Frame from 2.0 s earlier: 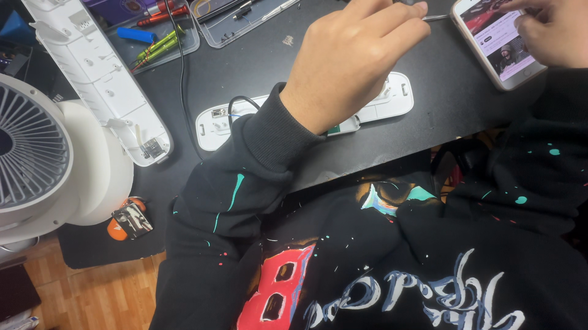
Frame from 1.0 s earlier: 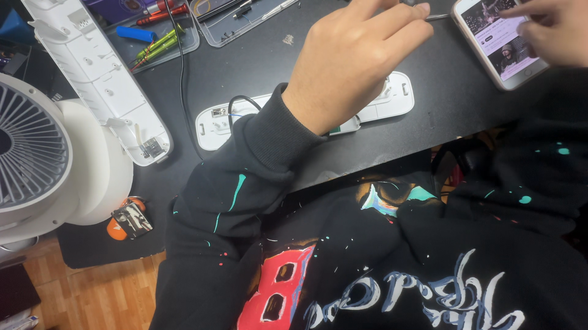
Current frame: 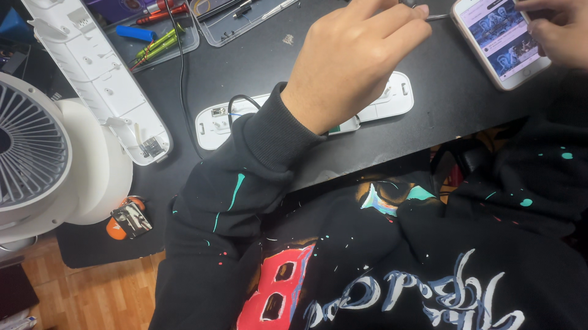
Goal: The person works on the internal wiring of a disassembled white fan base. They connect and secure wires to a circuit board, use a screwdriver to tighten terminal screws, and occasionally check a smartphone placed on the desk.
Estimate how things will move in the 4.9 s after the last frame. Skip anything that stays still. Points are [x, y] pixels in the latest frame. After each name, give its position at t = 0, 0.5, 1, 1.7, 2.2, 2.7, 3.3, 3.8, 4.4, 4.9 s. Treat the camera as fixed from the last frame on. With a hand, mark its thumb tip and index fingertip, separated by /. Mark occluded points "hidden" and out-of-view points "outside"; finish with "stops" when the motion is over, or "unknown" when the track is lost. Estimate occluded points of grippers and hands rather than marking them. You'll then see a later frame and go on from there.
left hand: [381, 23]/[412, 32] [407, 15]/[423, 25] [401, 15]/[423, 25] [401, 14]/[414, 29] [370, 26]/[415, 25] [382, 30]/[424, 24] [399, 24]/[424, 27] [397, 26]/[425, 31] stops
right hand: [533, 20]/[517, 7] [509, 17]/[504, 5] [507, 17]/outside [528, 14]/outside [544, 26]/[526, 16] [541, 69]/[540, 50] [528, 76]/[516, 58] [527, 81]/[511, 68] [530, 74]/[551, 38] [526, 74]/[553, 37]

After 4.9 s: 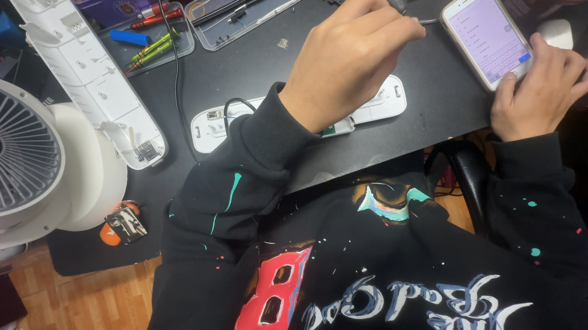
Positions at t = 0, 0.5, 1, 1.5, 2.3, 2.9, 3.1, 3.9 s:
left hand: [386, 33]/[413, 35] [386, 32]/[413, 35] [384, 35]/[413, 36] [390, 30]/[414, 35] [384, 32]/[415, 32] [381, 34]/[424, 24] [384, 38]/[424, 28] [369, 38]/[425, 31]
right hand: [511, 77]/[536, 42] [507, 76]/[525, 41] [520, 82]/[529, 65] [525, 83]/[523, 69] [524, 83]/[524, 66] [525, 83]/[520, 66] [523, 82]/[516, 67] [518, 80]/[523, 50]

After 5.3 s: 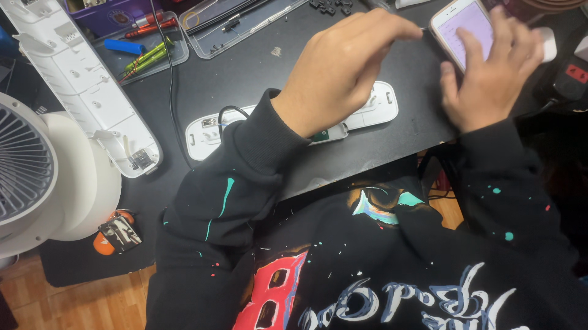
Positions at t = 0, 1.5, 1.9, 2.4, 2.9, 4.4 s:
left hand: [372, 46]/[412, 39] [382, 45]/[390, 47] [392, 46]/[397, 41] [392, 38]/[391, 44] [377, 44]/[393, 46] [387, 40]/[405, 38]
right hand: [444, 63]/[460, 33] [417, 98]/[405, 96] stops

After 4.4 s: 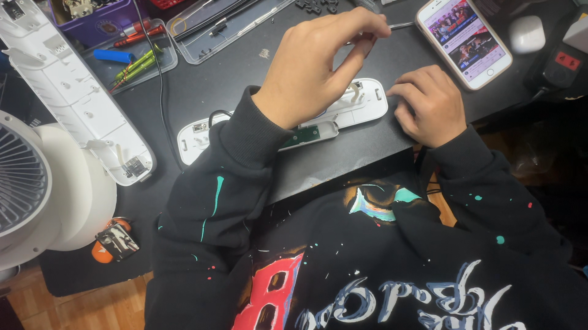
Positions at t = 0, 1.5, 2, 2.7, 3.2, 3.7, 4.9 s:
left hand: [366, 38]/[383, 35] [358, 45]/[377, 42] [350, 50]/[373, 41] [349, 50]/[371, 43] [347, 52]/[370, 45] [351, 54]/[370, 50] [360, 40]/[375, 26]

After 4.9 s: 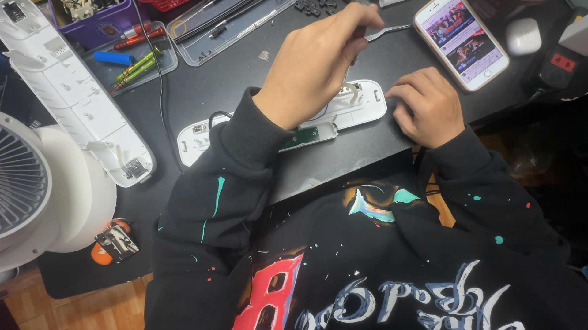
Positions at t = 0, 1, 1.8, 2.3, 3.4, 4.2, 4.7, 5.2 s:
red-handled screwdriver: [356, 46] [356, 43] [363, 39] [355, 49] [355, 51] [357, 61] stops
left hand: [359, 42]/[373, 28] [357, 42]/[379, 32] [361, 39]/[382, 24] [343, 39]/[371, 29] [352, 45]/[372, 43] [351, 57]/[379, 52] [358, 60]/[385, 58] [361, 54]/[383, 54]

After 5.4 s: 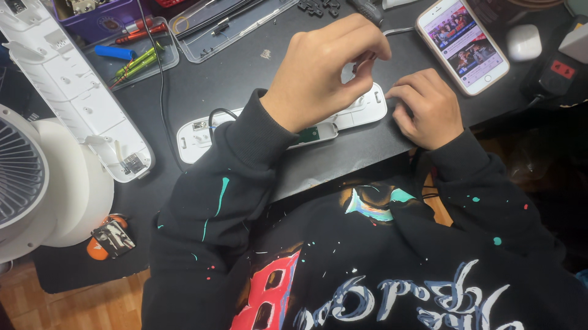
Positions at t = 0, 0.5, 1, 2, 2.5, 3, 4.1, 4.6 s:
red-handled screwdriver: [360, 62] [356, 62] [353, 59] [300, 9] [286, 10] [277, 11] [279, 13] hidden
left hand: [353, 65]/[380, 61] [349, 67]/[375, 60] [353, 55]/[371, 49] [190, 103]/[211, 101] [200, 130]/[202, 119] [195, 129]/[206, 118] [206, 128]/[208, 123] [218, 130]/[206, 124]
right hand: [405, 99]/[390, 97] [405, 98]/[388, 95] [360, 73]/[375, 34] [283, 16]/[278, 16] unknown

